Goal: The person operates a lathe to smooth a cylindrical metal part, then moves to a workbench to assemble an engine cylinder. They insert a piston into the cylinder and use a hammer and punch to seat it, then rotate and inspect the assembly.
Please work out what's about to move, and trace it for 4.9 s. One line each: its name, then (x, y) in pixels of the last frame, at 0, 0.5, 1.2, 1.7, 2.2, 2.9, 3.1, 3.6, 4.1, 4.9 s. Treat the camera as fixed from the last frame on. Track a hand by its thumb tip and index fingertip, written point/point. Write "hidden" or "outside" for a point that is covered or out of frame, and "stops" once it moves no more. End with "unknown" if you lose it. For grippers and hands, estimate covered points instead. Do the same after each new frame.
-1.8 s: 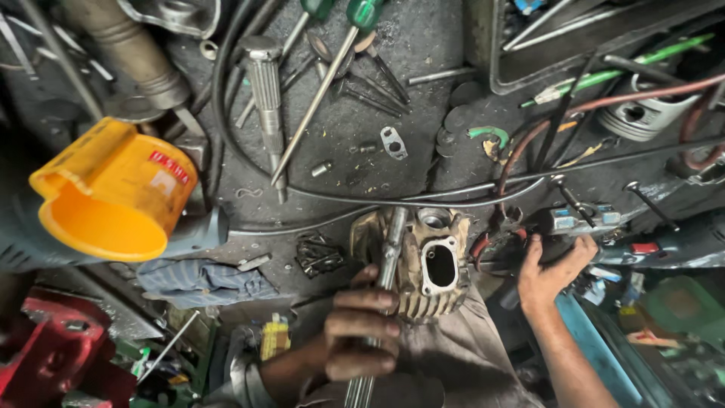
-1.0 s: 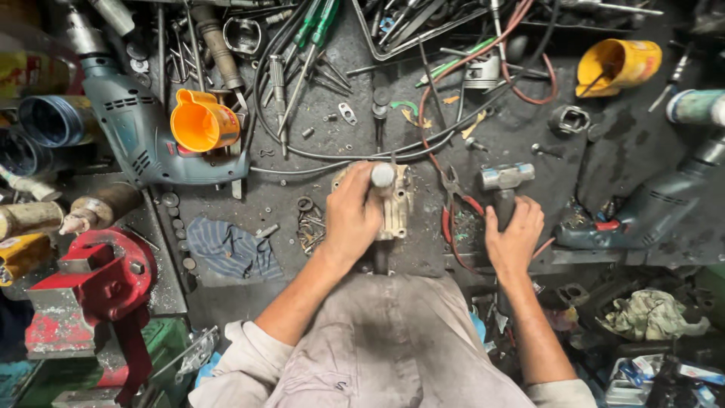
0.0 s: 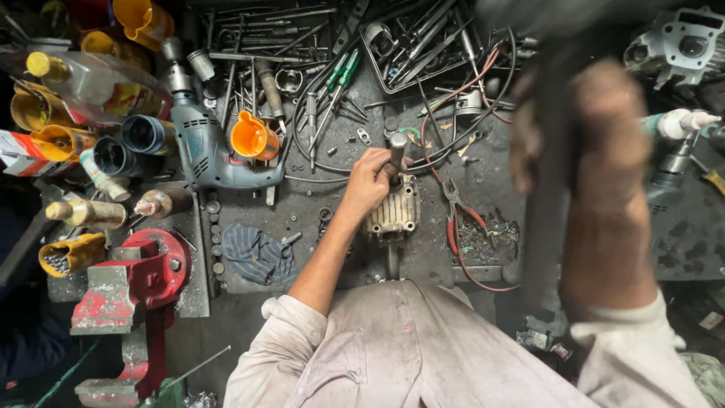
steel punch: (397, 155) (395, 155) (398, 155) (399, 155) (376, 140) (356, 200) (355, 211) (346, 244) (360, 256) (371, 177)
long-handled hammer: (555, 125) (503, 196) (495, 204) (504, 197) (505, 225) (501, 225) (502, 225) (508, 238) (520, 249) (500, 225)
left hand: (389, 170)/(406, 162) (392, 169)/(398, 157) (395, 170)/(402, 163) (394, 170)/(403, 162) (379, 147)/(386, 145) (356, 201)/(368, 198) (357, 217)/(370, 217) (361, 238)/(370, 242) (373, 242)/(381, 256) (373, 188)/(384, 183)
right hand: (587, 82)/(521, 103) (429, 116)/(434, 148) (428, 128)/(432, 161) (446, 117)/(453, 140) (477, 182)/(478, 179) (480, 202)/(505, 195) (482, 205)/(504, 195) (494, 222)/(514, 213) (505, 235)/(528, 228) (481, 205)/(506, 197)

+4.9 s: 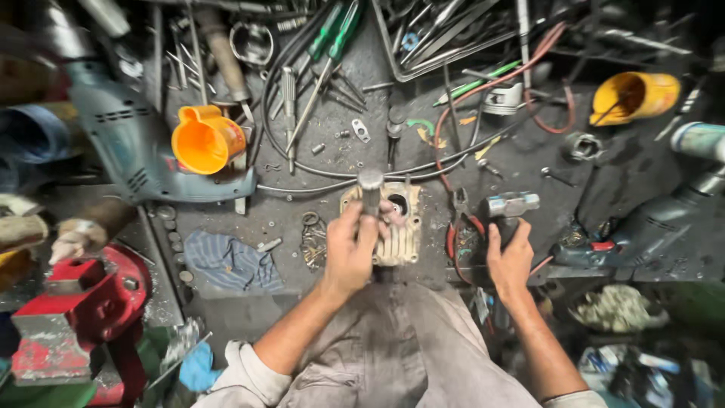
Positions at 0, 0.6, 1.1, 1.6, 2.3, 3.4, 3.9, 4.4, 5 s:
steel punch: (370, 198) (406, 178) (405, 173) (394, 164) (409, 161) (406, 157) (407, 158) (409, 166) (408, 157)
long-handled hammer: (506, 238) (507, 244) (506, 245) (506, 247) (510, 267) (547, 306) (560, 285) outside (543, 288)
left hand: (373, 215)/(386, 205) (407, 191)/(403, 170) (407, 189)/(411, 170) (396, 180)/(404, 162) (402, 175)/(414, 170) (396, 176)/(399, 158) (398, 176)/(400, 160) (402, 187)/(409, 175) (401, 178)/(402, 161)
right hand: (490, 213)/(518, 204) (490, 219)/(516, 207) (490, 219)/(514, 207) (491, 219)/(513, 208) (494, 224)/(492, 215) (492, 216)/(452, 227) (548, 203)/(521, 198) outside (517, 211)/(498, 227)

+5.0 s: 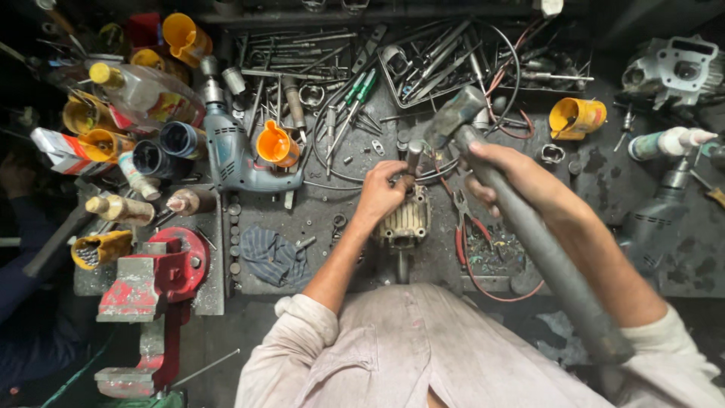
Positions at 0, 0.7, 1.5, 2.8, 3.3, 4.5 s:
steel punch: (412, 161) (372, 192) (360, 227) (373, 225) (403, 170) (400, 161)
long-handled hammer: (515, 210) (509, 233) (510, 237) (512, 238) (505, 231) (506, 238)
left hand: (409, 178)/(409, 165) (375, 204)/(382, 203) (369, 230)/(385, 237) (383, 225)/(388, 225) (394, 182)/(402, 164) (402, 172)/(407, 161)
right hand: (477, 143)/(472, 169) (491, 218)/(515, 209) (494, 225)/(521, 218) (496, 225)/(523, 219) (489, 214)/(512, 204) (490, 217)/(512, 210)

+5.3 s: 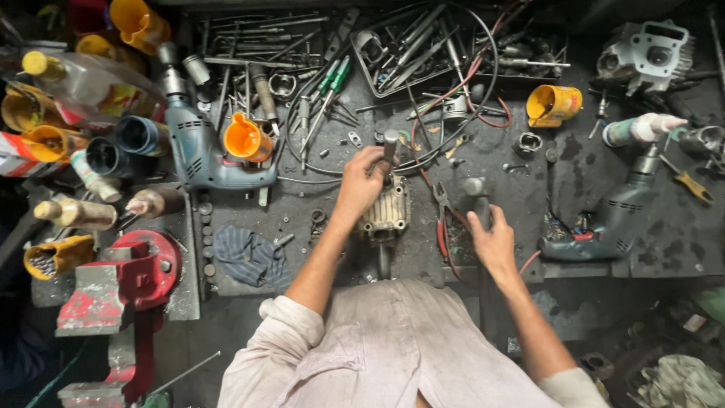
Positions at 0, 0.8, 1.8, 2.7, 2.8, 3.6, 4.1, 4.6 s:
steel punch: (389, 152) (387, 153) (390, 157) (356, 109) stops
long-handled hammer: (485, 232) (493, 135) (491, 205) (485, 246) (485, 253) stops
engine cylinder head with intake pipe: (383, 209) (383, 209) (383, 209) (383, 209) (383, 209) (375, 204) (378, 240) (400, 231)
small metal ring: hidden hidden hidden hidden hidden hidden (500, 218) (494, 245)
left hand: (386, 164)/(392, 157) (385, 164)/(392, 157) (387, 171)/(389, 158) (347, 112)/(341, 94) (363, 149)/(360, 134) (399, 293)/(394, 264) (363, 257)/(360, 226) (425, 186)/(410, 160)
right hand: (466, 207)/(481, 201) (482, 50)/(472, 76) (421, 140)/(429, 174) (472, 229)/(493, 215) (491, 207)/(507, 199) (522, 193)/(532, 195) (494, 227)/(508, 215) (494, 254)/(502, 237)

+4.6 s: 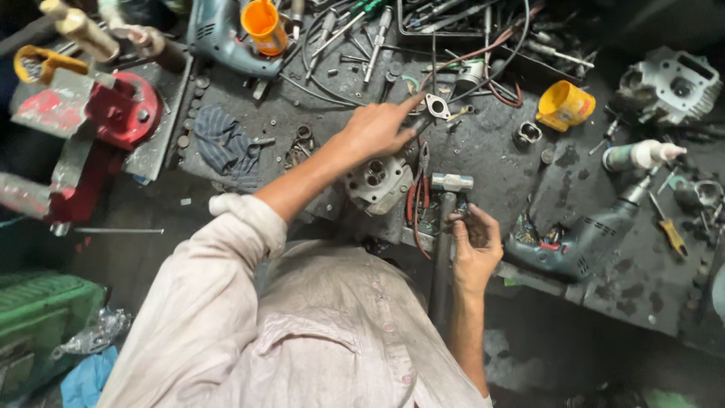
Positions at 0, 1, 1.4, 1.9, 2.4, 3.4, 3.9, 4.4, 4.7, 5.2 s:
engine cylinder head with intake pipe: (377, 178) (367, 174) stops
small metal ring: (460, 212) (381, 175) (371, 178) stops
left hand: (415, 132)/(410, 104) (352, 197)/(351, 188) (357, 195)/(355, 184) stops
right hand: (457, 221)/(470, 207) (380, 176)/(390, 174) (375, 193)/(378, 179) (369, 188)/(377, 186) (367, 192)/(376, 189) (363, 197)/(377, 179) (360, 184)/(373, 183) (365, 194)/(373, 182) (360, 185)/(372, 182) (367, 193)/(376, 182)

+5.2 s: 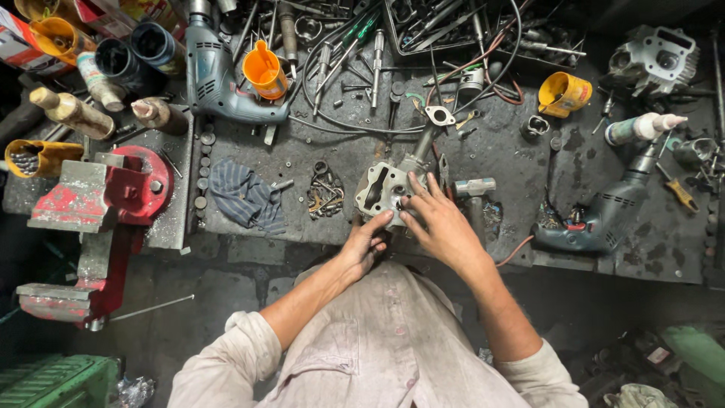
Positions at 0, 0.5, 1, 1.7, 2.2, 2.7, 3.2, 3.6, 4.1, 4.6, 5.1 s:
right hand: (404, 217)/(409, 204) (397, 215)/(405, 208) (395, 217)/(400, 205) (394, 226)/(399, 205) (397, 225)/(402, 201) (409, 219)/(406, 200) (406, 218)/(406, 202) (402, 222)/(406, 206) (390, 224)/(399, 202) (397, 210)/(406, 194) (669, 156)/(683, 144)

